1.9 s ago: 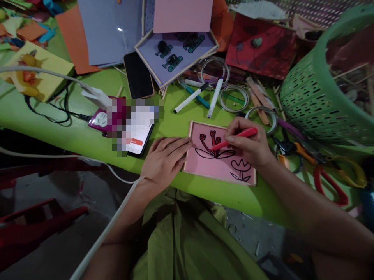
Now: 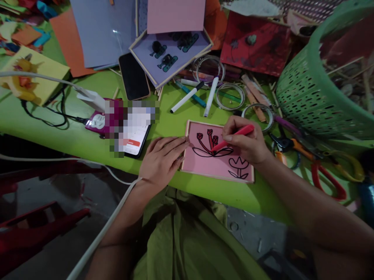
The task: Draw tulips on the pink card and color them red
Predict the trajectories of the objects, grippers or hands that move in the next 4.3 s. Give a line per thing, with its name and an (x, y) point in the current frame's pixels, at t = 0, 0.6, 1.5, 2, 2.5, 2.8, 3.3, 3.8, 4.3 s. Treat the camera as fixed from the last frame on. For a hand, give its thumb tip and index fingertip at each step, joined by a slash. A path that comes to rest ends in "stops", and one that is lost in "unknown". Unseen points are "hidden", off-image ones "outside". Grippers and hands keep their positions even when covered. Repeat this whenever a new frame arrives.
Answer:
red marker pen: (233, 138) (233, 138) (233, 138) (233, 138) (233, 138) (232, 139) (245, 124) (268, 115) (256, 145)
framed pink card with tulip drawing: (218, 152) (218, 151) (218, 151) (218, 152) (218, 151) (218, 152) (218, 151) (215, 154) (210, 151)
left hand: (181, 156)/(190, 143) (181, 155)/(190, 143) (181, 155)/(189, 143) (180, 156)/(191, 143) (181, 155)/(190, 144) (181, 155)/(189, 143) (181, 155)/(191, 144) (178, 154)/(184, 150) (173, 150)/(180, 141)
right hand: (221, 140)/(228, 140) (222, 139)/(228, 139) (222, 139)/(228, 140) (223, 140)/(228, 140) (222, 139)/(227, 140) (221, 138)/(227, 140) (238, 118)/(241, 124) (263, 111)/(259, 114) (250, 140)/(245, 139)

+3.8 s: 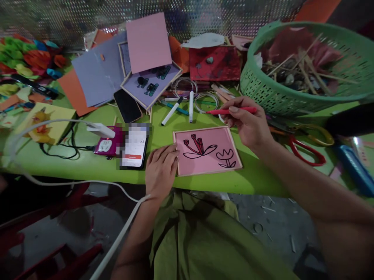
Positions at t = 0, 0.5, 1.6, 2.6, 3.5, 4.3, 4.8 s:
red marker pen: (231, 111) (232, 135) (225, 115) (229, 140) stops
framed pink card with tulip drawing: (207, 151) (202, 149) (200, 146) stops
left hand: (176, 158)/(180, 154) (171, 156)/(175, 147) (173, 158)/(177, 152) stops
right hand: (226, 109)/(227, 112) (226, 132)/(224, 132) (223, 114)/(221, 114) (219, 140)/(222, 140) stops

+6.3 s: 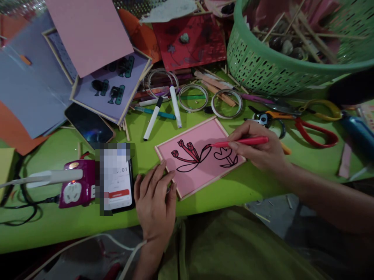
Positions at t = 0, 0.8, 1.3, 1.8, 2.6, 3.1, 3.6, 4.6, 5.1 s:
right hand: (225, 144)/(232, 144) (222, 150)/(229, 149) (223, 150)/(228, 149) (224, 149)/(229, 149) (227, 148)/(231, 151) (223, 152)/(226, 152) (226, 150)/(229, 152) (229, 149)/(232, 151) (229, 149)/(232, 151)

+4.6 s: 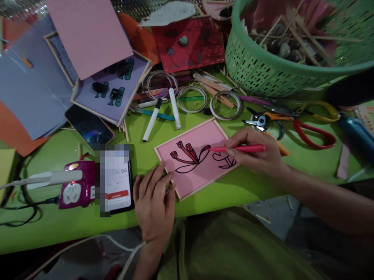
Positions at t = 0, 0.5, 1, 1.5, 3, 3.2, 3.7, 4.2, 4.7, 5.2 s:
red marker pen: (238, 149) (237, 149) (239, 149) (236, 151) (230, 156) (230, 156) (236, 153) stops
right hand: (227, 150)/(231, 152) (228, 150)/(230, 153) (229, 149)/(233, 152) (224, 153)/(227, 155) (221, 162)/(220, 159) (222, 162)/(219, 159) (223, 156)/(226, 157) (227, 151)/(230, 155) (225, 156)/(227, 157) (225, 155)/(229, 157)

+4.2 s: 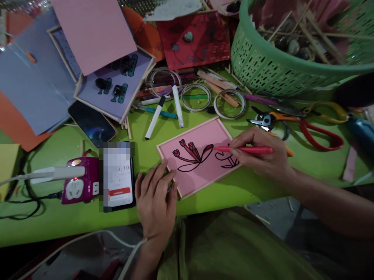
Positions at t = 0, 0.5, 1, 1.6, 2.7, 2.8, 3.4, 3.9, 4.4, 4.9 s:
red marker pen: (243, 149) (242, 152) (242, 152) (242, 151) (237, 154) (236, 156) (235, 156) (234, 157) (235, 158) (234, 160)
right hand: (230, 151)/(234, 154) (228, 155)/(230, 156) (228, 154)/(232, 156) (229, 154)/(231, 155) (226, 158)/(226, 158) (225, 160)/(226, 159) (225, 164)/(225, 161) (226, 164)/(223, 160) (225, 166)/(224, 162) (223, 166)/(223, 163)

